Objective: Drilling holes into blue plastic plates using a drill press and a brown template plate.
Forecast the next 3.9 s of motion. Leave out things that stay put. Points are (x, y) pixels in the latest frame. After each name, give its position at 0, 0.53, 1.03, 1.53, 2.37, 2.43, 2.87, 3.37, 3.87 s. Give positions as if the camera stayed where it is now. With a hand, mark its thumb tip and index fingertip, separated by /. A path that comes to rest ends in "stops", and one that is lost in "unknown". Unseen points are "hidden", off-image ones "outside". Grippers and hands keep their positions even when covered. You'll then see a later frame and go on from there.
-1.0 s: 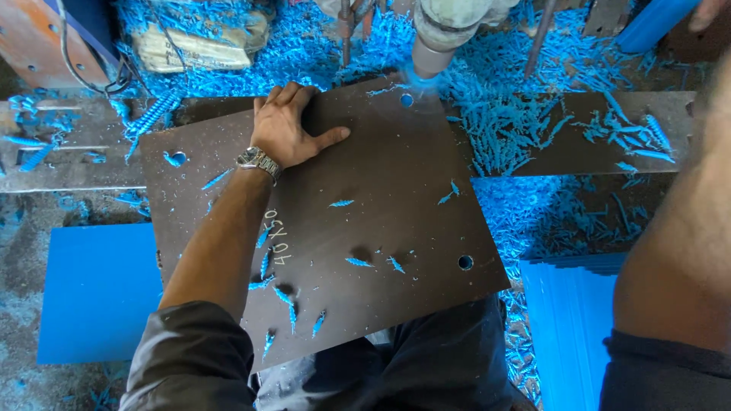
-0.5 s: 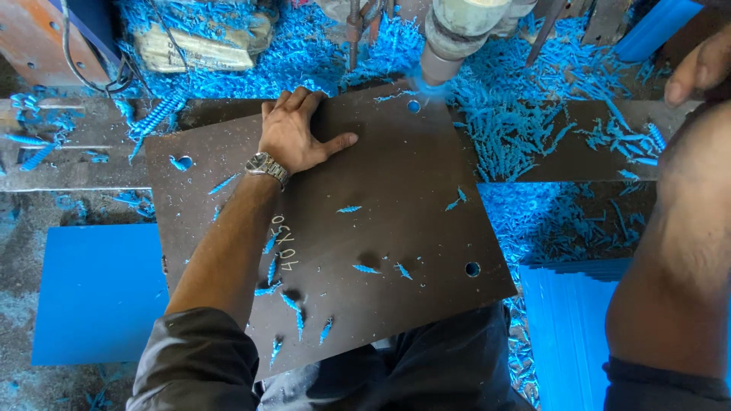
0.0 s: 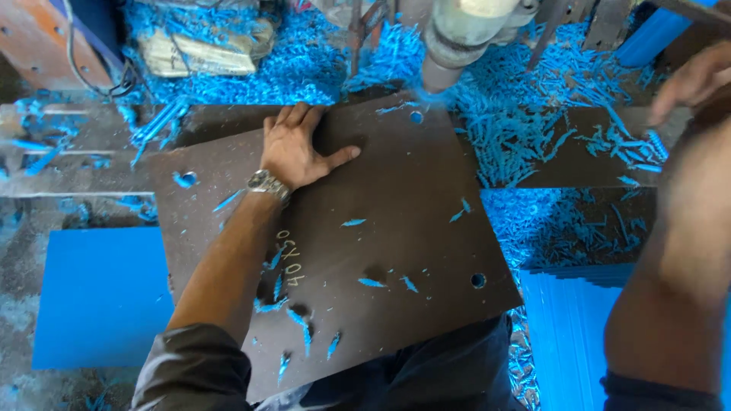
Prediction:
drill press feed handle: (680, 9) (612, 79) (566, 81) (566, 81) (691, 36) (720, 50) (697, 46) (674, 43) (603, 86)
left hand: (355, 155)/(321, 108) (343, 152)/(307, 103) (343, 153)/(307, 105) (342, 152)/(306, 105) (341, 152)/(306, 106) (341, 152)/(306, 106) (356, 153)/(320, 110) stops
right hand: (726, 81)/(673, 101) (581, 124)/(594, 97) (450, 117)/(452, 106) (451, 111)/(456, 99) outside outside unknown

